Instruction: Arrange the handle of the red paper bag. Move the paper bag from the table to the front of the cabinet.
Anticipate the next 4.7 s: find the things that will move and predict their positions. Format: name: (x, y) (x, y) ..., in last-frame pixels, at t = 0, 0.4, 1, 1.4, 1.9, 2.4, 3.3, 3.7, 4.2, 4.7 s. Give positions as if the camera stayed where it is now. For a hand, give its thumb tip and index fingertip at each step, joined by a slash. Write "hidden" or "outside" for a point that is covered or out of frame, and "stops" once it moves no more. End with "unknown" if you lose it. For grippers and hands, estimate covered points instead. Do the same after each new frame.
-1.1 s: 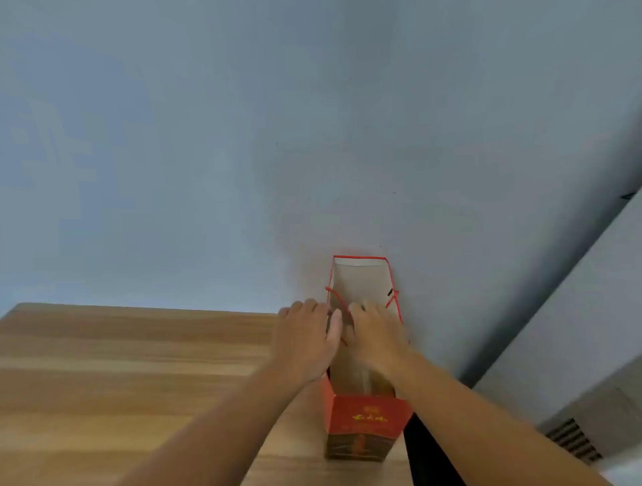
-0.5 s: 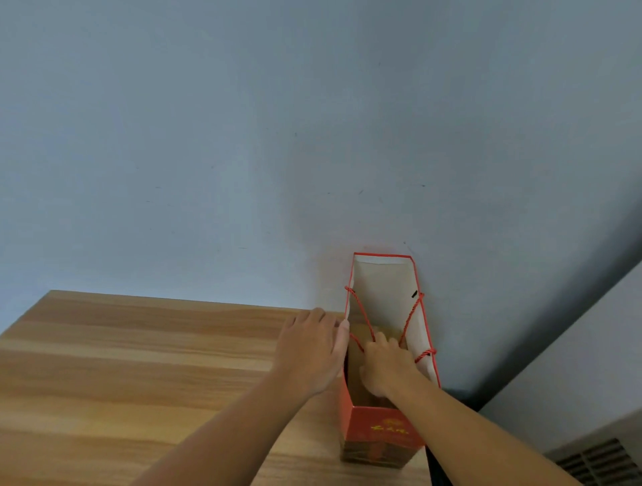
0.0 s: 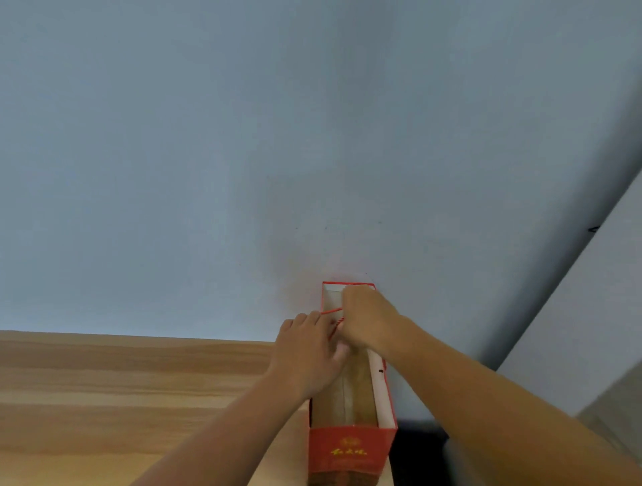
red paper gift bag with rope handles: (350, 399) (339, 417) (308, 422) (262, 464) outside hidden hidden hidden hidden hidden
left hand: (348, 333)/(338, 322) (362, 325)/(344, 324) (295, 299)/(298, 295) (225, 322)/(234, 314) outside unknown
right hand: (348, 315)/(347, 314) (342, 318)/(341, 312) (329, 297)/(332, 299) (266, 304)/(275, 317) outside unknown

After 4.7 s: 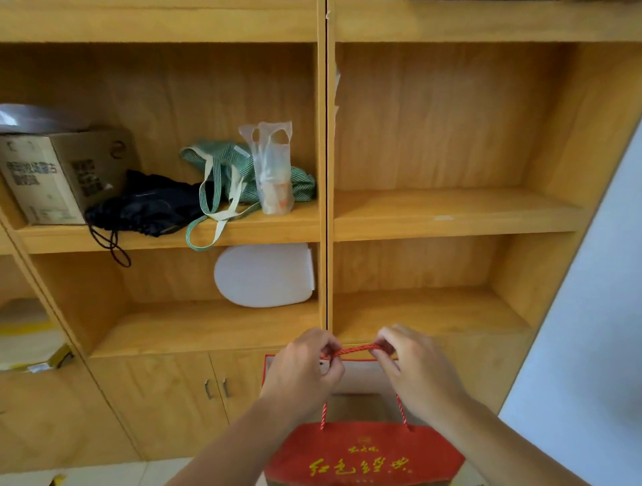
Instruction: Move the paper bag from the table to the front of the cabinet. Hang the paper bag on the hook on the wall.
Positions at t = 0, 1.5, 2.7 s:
red paper gift bag with rope handles: (362, 438) (560, 375) outside
left hand: (341, 357)/(344, 350) (613, 299)/(614, 297) outside
right hand: (371, 352)/(375, 354) outside outside

